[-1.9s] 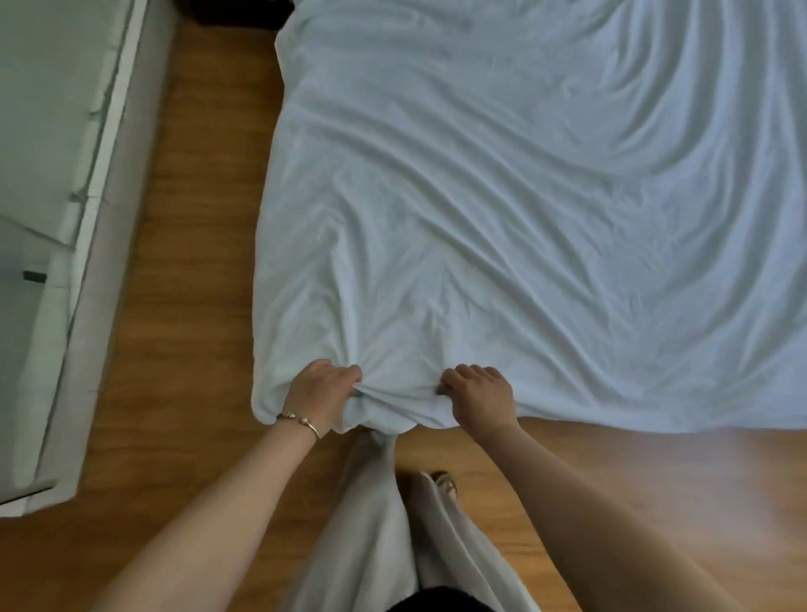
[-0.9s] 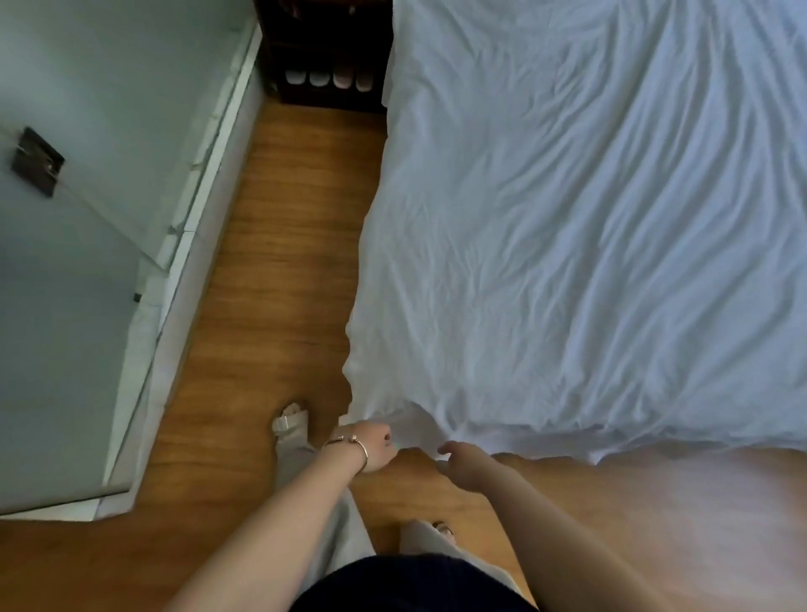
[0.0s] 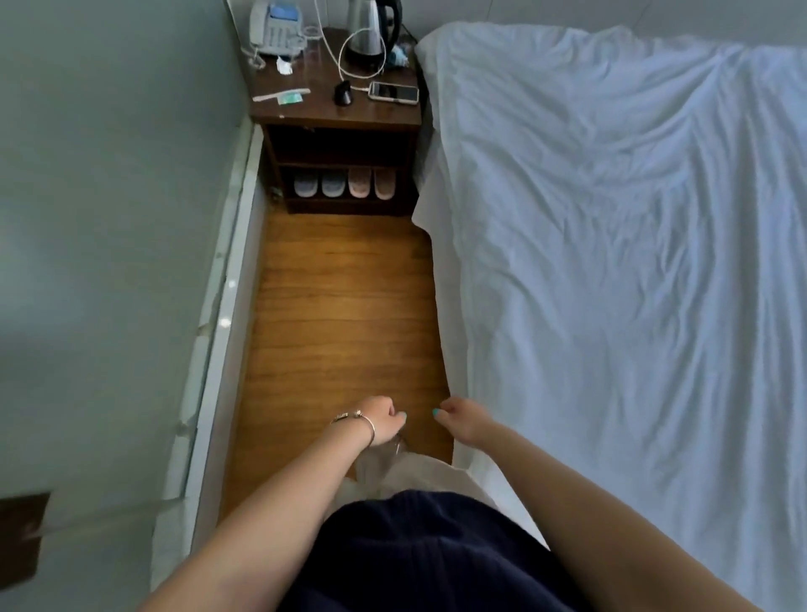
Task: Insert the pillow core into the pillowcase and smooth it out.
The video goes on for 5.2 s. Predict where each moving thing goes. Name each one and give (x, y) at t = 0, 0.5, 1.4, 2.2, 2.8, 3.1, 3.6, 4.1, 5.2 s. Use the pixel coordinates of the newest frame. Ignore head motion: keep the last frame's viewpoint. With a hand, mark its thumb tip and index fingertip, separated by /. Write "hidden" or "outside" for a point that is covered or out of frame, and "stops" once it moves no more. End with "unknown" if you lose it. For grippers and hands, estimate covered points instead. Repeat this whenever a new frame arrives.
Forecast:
white bed sheet: (643, 278) (643, 278) (643, 278) (504, 38) (491, 49) (507, 39) (565, 52) (618, 37) (680, 37)
left hand: (402, 412)/(393, 425) (413, 149)/(402, 163) (477, 24)/(475, 32) (449, 18)/(442, 24) (444, 15)/(436, 27) (460, 17)/(461, 13) (479, 59)/(483, 48) (526, 32)/(527, 33) (628, 11)/(625, 16)
right hand: (432, 411)/(442, 409) (451, 186)/(456, 203) (501, 37)/(510, 39) (501, 16)/(503, 20) (503, 17)/(506, 28) (497, 19)/(506, 13) (497, 64)/(513, 59) (550, 40)/(569, 49) (675, 17)/(672, 18)

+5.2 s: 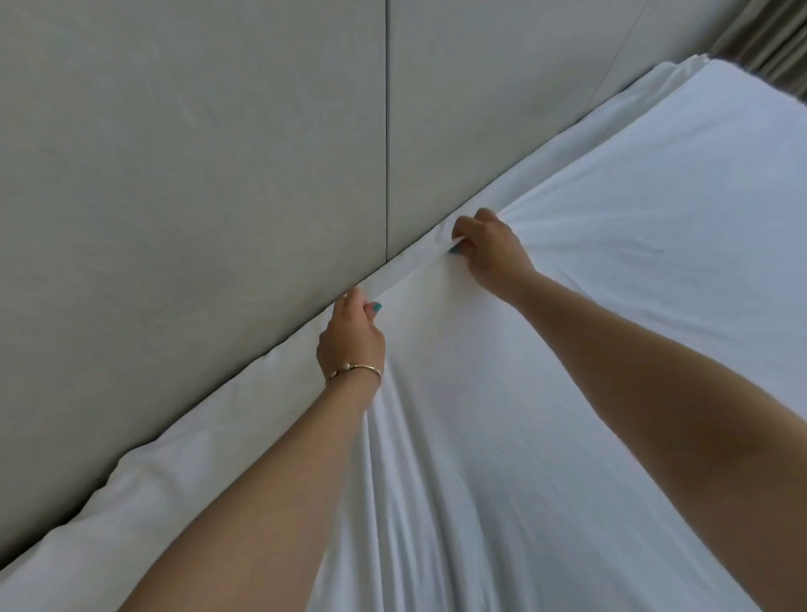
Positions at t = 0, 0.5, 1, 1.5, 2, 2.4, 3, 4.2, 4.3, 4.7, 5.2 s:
white bed sheet: (555, 404) (548, 384) (616, 319) (606, 315) (587, 448) outside outside outside outside outside outside
left hand: (358, 299)/(361, 310) (397, 347)/(407, 329) (535, 276)/(517, 244) (528, 276)/(513, 246) (398, 485)/(401, 441) outside/(215, 580) (95, 556)/(101, 540) outside outside outside outside
right hand: (465, 239)/(459, 241) (501, 274)/(498, 243) (542, 236)/(546, 211) (556, 221)/(566, 201) (461, 480)/(467, 430) (295, 590)/(310, 524) (219, 502)/(225, 465) outside outside outside outside

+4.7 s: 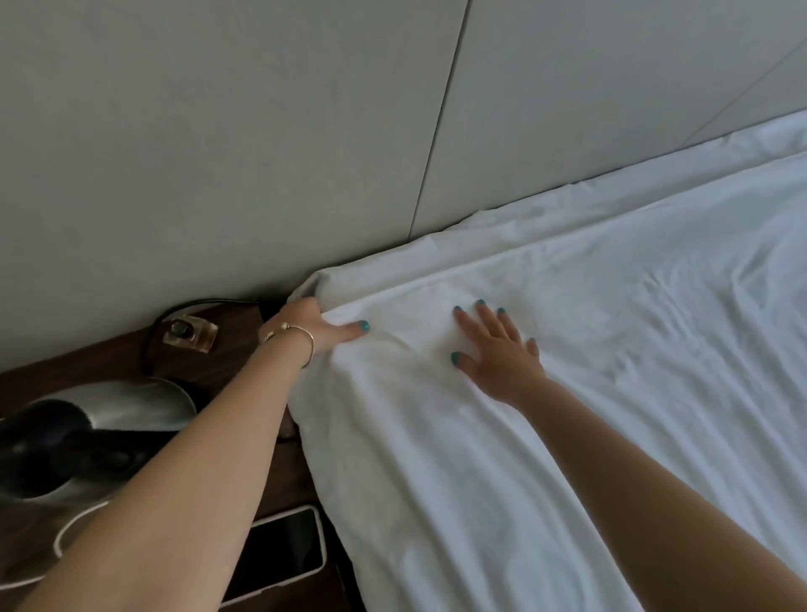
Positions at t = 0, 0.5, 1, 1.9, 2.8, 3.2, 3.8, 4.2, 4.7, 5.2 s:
white bed sheet: (580, 391) (550, 393) (524, 398) (621, 454) (601, 482) (637, 491) (675, 567) outside outside outside
left hand: (366, 319)/(325, 321) (402, 374)/(354, 317) (407, 355)/(369, 304) (431, 408)/(422, 411) (449, 429)/(422, 385) (451, 453)/(431, 429) (477, 513)/(440, 454) (476, 527)/(441, 483) (490, 571)/(475, 519) (494, 609)/(459, 547)
right hand: (456, 354)/(459, 307) (427, 340)/(435, 294) (426, 341)/(410, 271) (456, 408)/(439, 353) (461, 434)/(445, 376) (460, 451)/(456, 420) (494, 510)/(505, 485) (499, 526)/(478, 457) (508, 600)/(506, 503) (544, 568)/(511, 489)

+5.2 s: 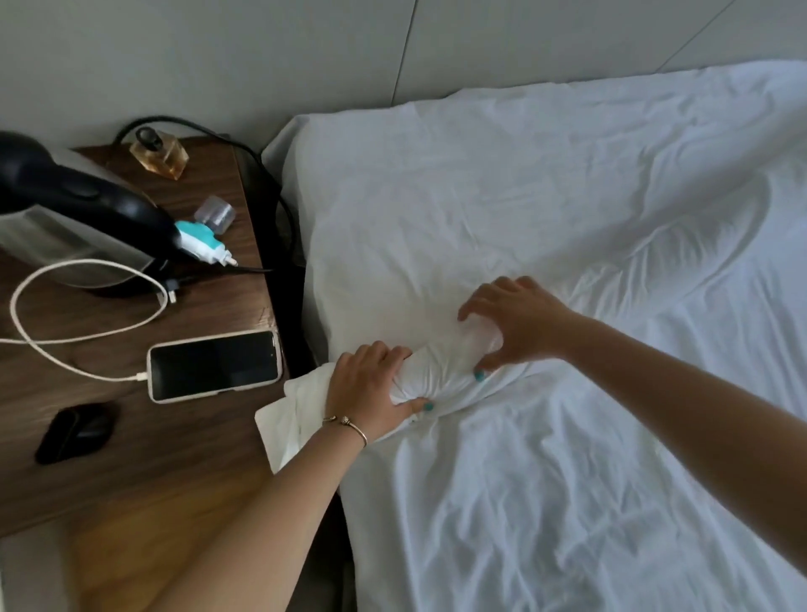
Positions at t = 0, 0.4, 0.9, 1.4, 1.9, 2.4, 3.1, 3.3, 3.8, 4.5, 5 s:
white bed sheet: (567, 429) (593, 466) (622, 508) (594, 517) (621, 554) (631, 576) (658, 600) outside outside outside outside
left hand: (425, 410)/(403, 363) (434, 428)/(408, 387) (490, 471)/(466, 386) (470, 470)/(448, 422) (501, 543)/(474, 461) (519, 525)/(474, 467) (525, 576)/(494, 519) (535, 561)/(510, 507) (518, 605)/(498, 535) outside outside/(506, 602)
right hand: (473, 373)/(455, 318) (462, 419)/(482, 382) (485, 451)/(490, 410) (512, 454)/(478, 381) (504, 506)/(526, 454) (519, 546)/(510, 457) (529, 533)/(567, 531) (534, 534)/(570, 531) outside/(558, 530) outside/(576, 605) outside/(578, 605)

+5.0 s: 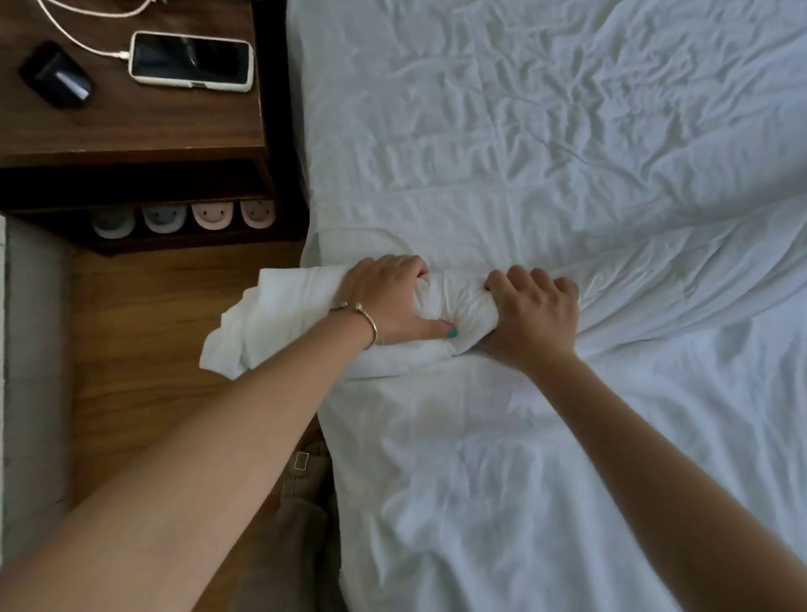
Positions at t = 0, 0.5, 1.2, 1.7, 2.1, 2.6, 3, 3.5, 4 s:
white bed sheet: (555, 404) (559, 400) (607, 456) (593, 484) (570, 516) (599, 565) (583, 597) outside outside
left hand: (457, 326)/(424, 276) (447, 343)/(415, 299) (469, 405)/(442, 321) (473, 413)/(429, 368) (469, 453)/(445, 352) (466, 491)/(432, 451) (468, 561)/(445, 456) (460, 586)/(438, 521) (465, 592)/(442, 539)
right hand: (454, 332)/(496, 294) (463, 344)/(477, 291) (486, 371)/(515, 362) (476, 422)/(469, 344) (477, 424)/(518, 402) (520, 503)/(500, 398) (468, 504)/(506, 451) (522, 542)/(537, 533) (500, 599)/(486, 486)

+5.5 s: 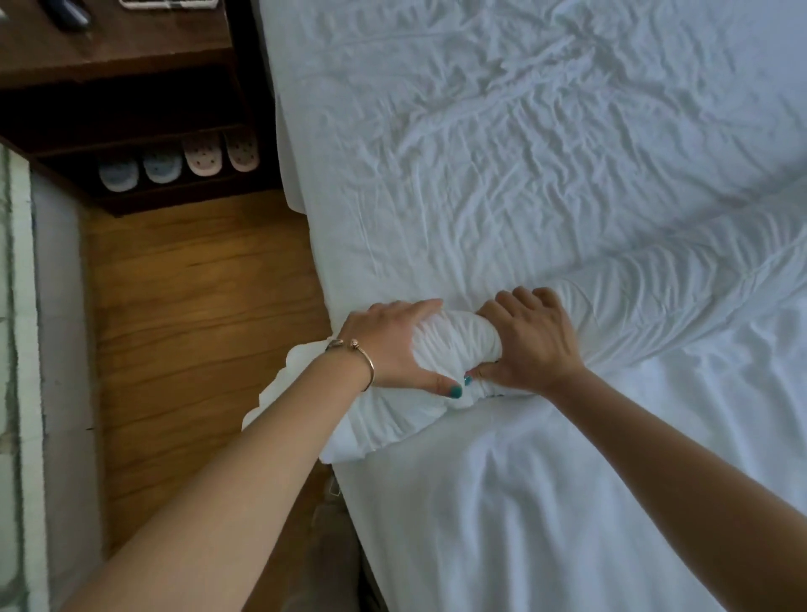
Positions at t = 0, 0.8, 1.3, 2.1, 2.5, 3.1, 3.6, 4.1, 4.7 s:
white bed sheet: (555, 416) (602, 464) (649, 517) (617, 594) outside outside outside outside outside
left hand: (458, 384)/(440, 293) (466, 427)/(441, 369) (504, 494)/(477, 382) (516, 557)/(493, 449) (504, 586)/(482, 475) outside/(496, 555) outside/(520, 586) outside outside
right hand: (460, 373)/(490, 327) (488, 420)/(468, 333) (517, 452)/(542, 422) (493, 518)/(518, 437) (516, 532)/(553, 499) outside/(508, 489) outside outside/(530, 588) outside

